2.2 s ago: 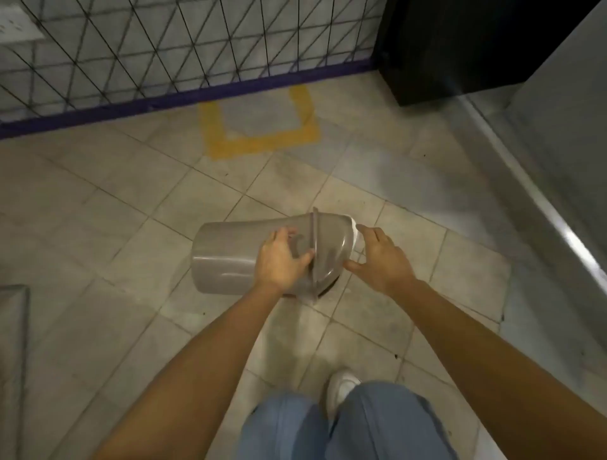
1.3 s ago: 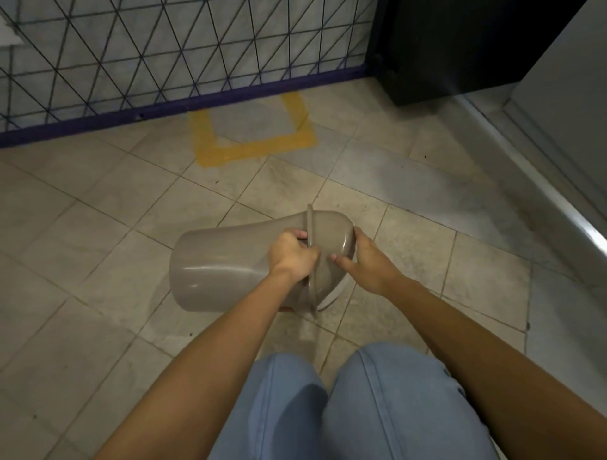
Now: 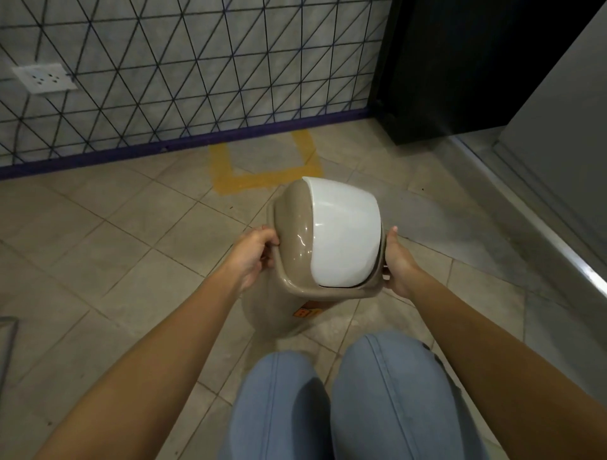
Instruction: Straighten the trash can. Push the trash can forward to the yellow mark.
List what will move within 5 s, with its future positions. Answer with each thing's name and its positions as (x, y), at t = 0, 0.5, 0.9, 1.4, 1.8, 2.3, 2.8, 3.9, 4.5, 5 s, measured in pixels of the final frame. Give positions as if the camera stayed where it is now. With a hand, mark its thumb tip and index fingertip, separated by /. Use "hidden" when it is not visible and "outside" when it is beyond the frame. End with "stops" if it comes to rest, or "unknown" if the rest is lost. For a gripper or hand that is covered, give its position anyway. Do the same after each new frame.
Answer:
beige trash can with white swing lid: (315, 251) (314, 247) (311, 248) (311, 249) (306, 239) (293, 223) (282, 194) (267, 137) (265, 123) (264, 122)
left hand: (276, 244)/(274, 238) (257, 258)/(272, 241) (256, 258)/(255, 234) (297, 285)/(264, 228) (295, 278)/(257, 220) (286, 258)/(247, 208) (272, 228)/(238, 187) (251, 166)/(227, 136) (260, 158)/(253, 146) (255, 149)/(247, 143)
right hand: (392, 225)/(368, 245) (382, 216)/(360, 226) (356, 228)/(357, 227) (334, 298)/(357, 220) (330, 288)/(350, 209) (317, 266)/(339, 200) (303, 233)/(324, 181) (285, 169)/(305, 134) (286, 159)/(290, 150) (282, 152)/(287, 145)

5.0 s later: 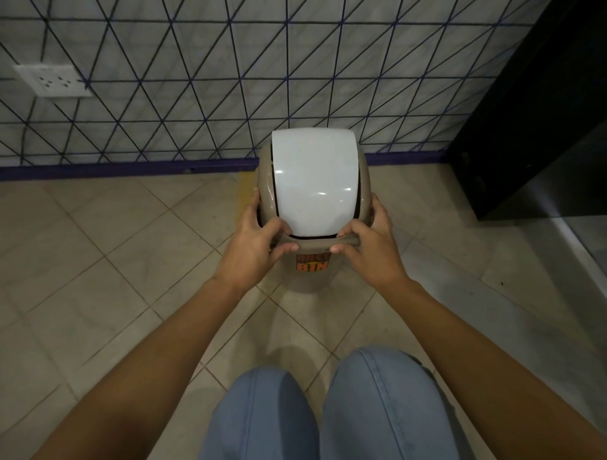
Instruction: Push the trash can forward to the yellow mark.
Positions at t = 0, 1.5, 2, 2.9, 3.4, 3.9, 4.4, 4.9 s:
beige trash can with white swing lid: (314, 204) (276, 206) (275, 197) (281, 181) (285, 165) (284, 151) (291, 145) (303, 135)
left hand: (295, 245)/(285, 231) (255, 253)/(248, 236) (265, 238)/(231, 190) (267, 215)/(238, 175) (274, 199)/(237, 165) (274, 183)/(238, 149) (277, 175)/(242, 143) (290, 164)/(256, 136)
right hand: (332, 248)/(340, 239) (298, 248)/(306, 239) (296, 239)/(310, 198) (294, 214)/(329, 171) (301, 197)/(331, 159) (297, 183)/(322, 149) (302, 177)/(330, 141) (317, 165)/(338, 133)

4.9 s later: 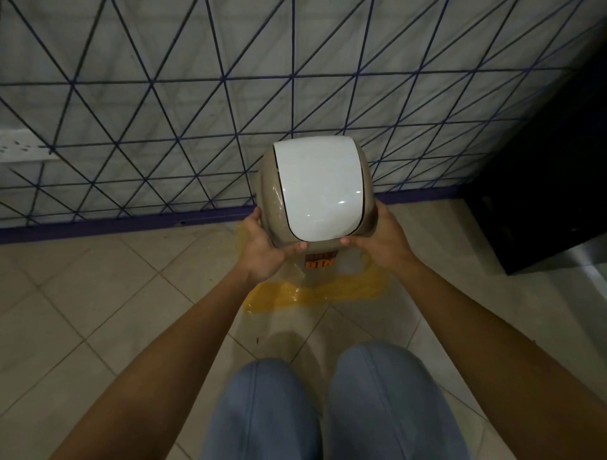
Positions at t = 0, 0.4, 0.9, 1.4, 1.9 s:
beige trash can with white swing lid: (317, 207) (319, 192) stops
left hand: (305, 246)/(261, 207) (306, 229)/(263, 191) (304, 224)/(262, 188) (307, 226)/(266, 183) (306, 226)/(267, 184)
right hand: (336, 244)/(357, 200) (337, 224)/(361, 187) (338, 220)/(363, 184) (348, 218)/(375, 184) (347, 217)/(368, 184)

